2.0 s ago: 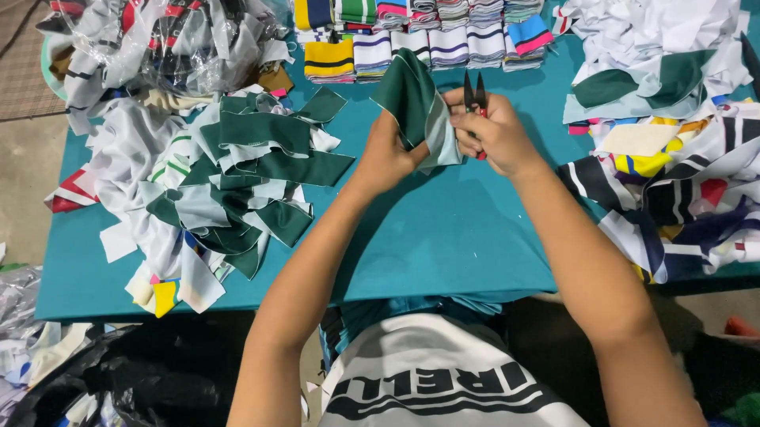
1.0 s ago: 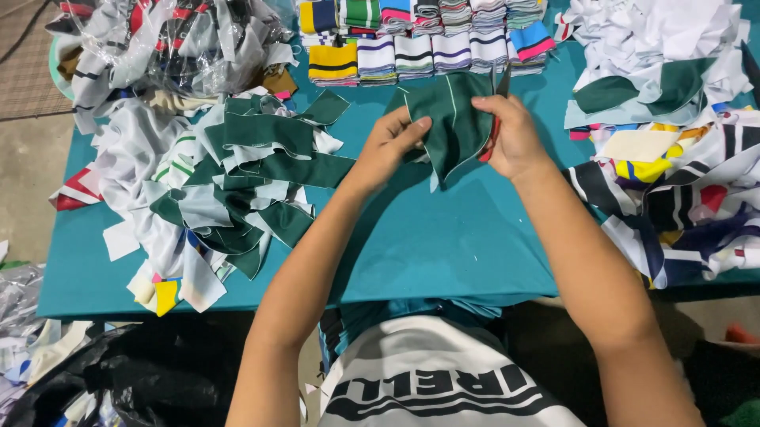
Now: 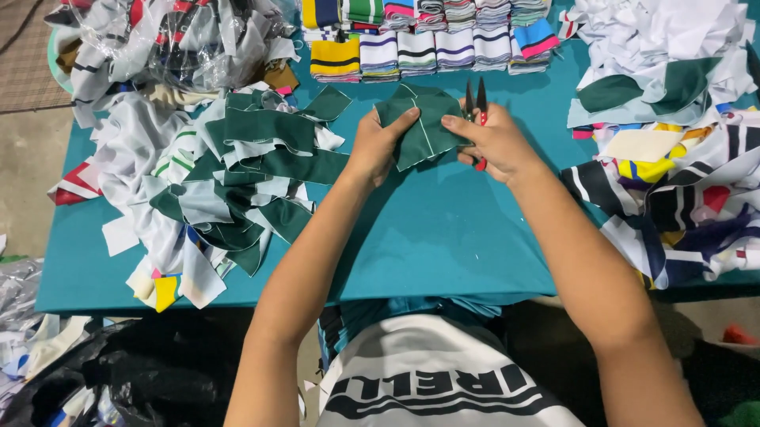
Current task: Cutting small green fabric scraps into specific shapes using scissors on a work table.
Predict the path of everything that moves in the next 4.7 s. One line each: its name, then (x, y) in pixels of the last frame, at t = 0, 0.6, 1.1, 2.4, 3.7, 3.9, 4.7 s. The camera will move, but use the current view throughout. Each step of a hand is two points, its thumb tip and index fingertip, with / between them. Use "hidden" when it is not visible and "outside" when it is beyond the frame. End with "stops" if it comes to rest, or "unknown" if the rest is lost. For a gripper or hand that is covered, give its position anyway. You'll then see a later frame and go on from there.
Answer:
green fabric piece with pale backing: (423, 125) (436, 121) (434, 123) (432, 126) (435, 129) stops
red-handled thread snips: (479, 116) (481, 112) (483, 114) (483, 118) (490, 122) (498, 127) (504, 122)
left hand: (420, 108)/(414, 109) (417, 108)/(426, 89) (426, 118)/(431, 99) (431, 132)/(434, 109) (435, 138)/(446, 123) (435, 133)/(444, 115) (424, 122)/(440, 116)
right hand: (440, 116)/(453, 119) (448, 116)/(451, 116) (447, 115)/(463, 124) (451, 126)/(446, 110) (453, 127)/(454, 121) (462, 130)/(461, 121) (469, 115)/(470, 111)

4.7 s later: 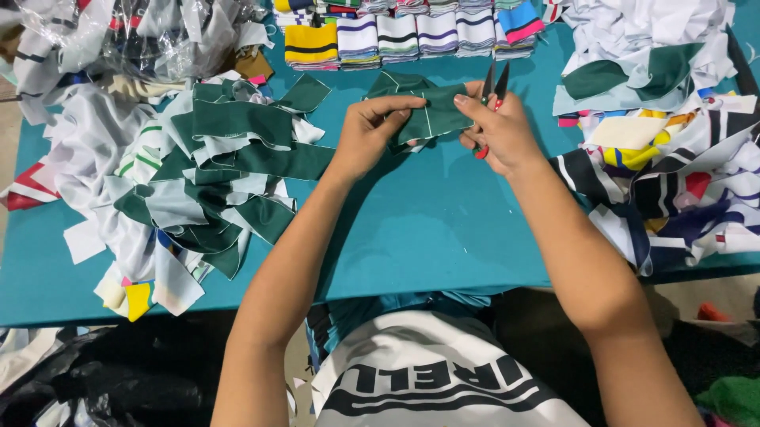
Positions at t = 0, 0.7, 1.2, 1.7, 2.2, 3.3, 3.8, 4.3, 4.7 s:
green fabric piece with pale backing: (424, 110) (394, 93) (407, 106) stops
red-handled thread snips: (490, 103) (440, 139) (435, 135) (438, 141) (443, 146) (439, 142) stops
left hand: (407, 105)/(424, 97) (396, 102)/(388, 67) (417, 119)/(413, 78) stops
right hand: (454, 96)/(455, 93) (446, 105)/(415, 148) (434, 112)/(424, 148) (431, 113)/(431, 151) (439, 110)/(415, 150) (436, 110)/(426, 148) stops

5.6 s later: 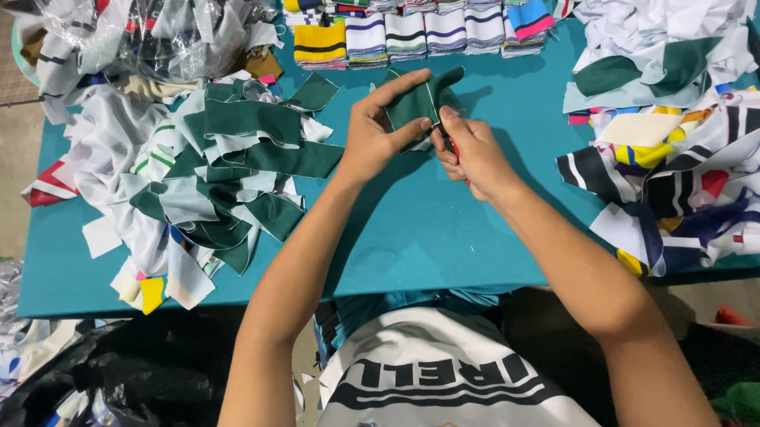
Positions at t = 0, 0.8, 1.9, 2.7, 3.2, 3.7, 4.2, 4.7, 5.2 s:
green fabric piece with pale backing: (419, 104) (422, 107) (425, 109) (422, 106) (429, 114) stops
left hand: (430, 122)/(426, 77) (436, 128)/(432, 76) (443, 133)/(436, 74) (441, 134)/(432, 70) (447, 141)/(441, 77) (449, 146)/(445, 79) (450, 150)/(447, 78) stops
right hand: (442, 109)/(441, 149) (446, 106)/(442, 146) (447, 105)/(449, 140) (447, 104)/(449, 143) (452, 102)/(456, 141) (452, 102)/(456, 139) (453, 100)/(461, 136) stops

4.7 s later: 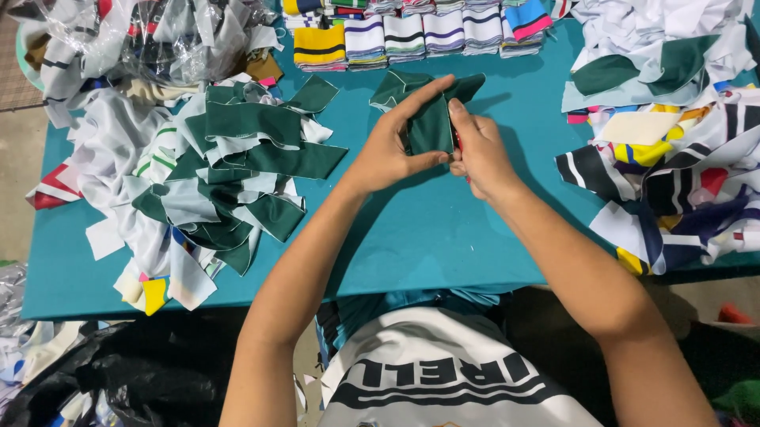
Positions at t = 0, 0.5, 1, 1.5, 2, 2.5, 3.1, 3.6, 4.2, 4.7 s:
green fabric piece with pale backing: (431, 117) (429, 117) (431, 120) (422, 106) (412, 103) (426, 110) (456, 121) (421, 109) (398, 106) (382, 81)
red-handled thread snips: (456, 140) (457, 140) (457, 138) (459, 131) (467, 63) (473, 91) (514, 78) (477, 83) (482, 79) (427, 119)
left hand: (448, 154)/(448, 80) (448, 155)/(448, 79) (449, 160)/(452, 83) (441, 144)/(435, 69) (405, 99)/(396, 52) (339, 69)/(393, 90) (413, 94)/(412, 144) (397, 86)/(389, 114) (367, 78)/(366, 65) (385, 86)/(361, 61)
right hand: (451, 102)/(466, 140) (453, 100)/(462, 137) (454, 100)/(457, 138) (457, 99)/(452, 138) (426, 66)/(433, 70) (470, 100)/(465, 106) (479, 116)/(488, 93) (440, 88)/(441, 79) (455, 70)/(456, 81) (422, 109)/(417, 134)

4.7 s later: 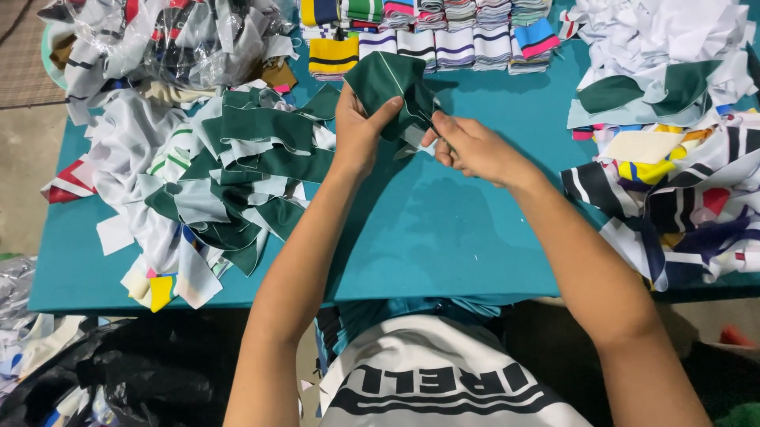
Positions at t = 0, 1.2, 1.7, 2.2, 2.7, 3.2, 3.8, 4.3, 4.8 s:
green fabric piece with pale backing: (394, 93) (414, 100) (412, 99) (415, 103) (418, 106) (421, 111) (424, 112) (425, 115) (427, 119)
red-handled thread snips: (437, 130) (445, 132) (443, 131) (445, 132) (449, 132) stops
left hand: (397, 97)/(374, 72) (438, 123)/(414, 84) (437, 122)/(407, 78) (441, 126)/(414, 80) (443, 131)/(420, 89) (444, 135)/(423, 92) (431, 112)/(423, 93) (436, 124)/(426, 95) (439, 134)/(430, 105)
right hand: (433, 120)/(426, 144) (449, 98)/(437, 144) (449, 99)/(436, 143) (447, 98)/(441, 147) (449, 93)/(453, 143) (451, 92)/(455, 136) (454, 92)/(453, 144) (452, 91)/(458, 144) (456, 90)/(459, 138)

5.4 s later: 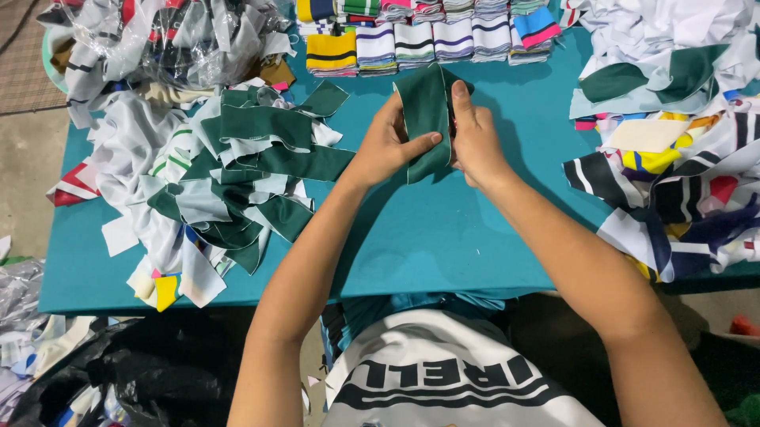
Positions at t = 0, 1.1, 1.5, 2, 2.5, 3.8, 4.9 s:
green fabric piece with pale backing: (426, 116) (428, 121) (413, 107) (423, 112) (423, 98) (434, 176) (414, 125)
red-handled thread snips: (454, 126) (456, 123) (461, 108) (479, 96) (485, 93) (475, 96) (477, 98)
left hand: (439, 134)/(431, 102) (442, 146)/(441, 99) (429, 121)/(412, 74) (408, 95)/(404, 125) (403, 94)/(413, 77) (440, 165)/(439, 171) (408, 111)/(394, 107)
right hand: (456, 84)/(453, 124) (461, 81)/(449, 136) (471, 73)/(449, 125) (444, 98)/(456, 99) (447, 96)/(468, 100) (440, 97)/(444, 85) (443, 105)/(449, 96)

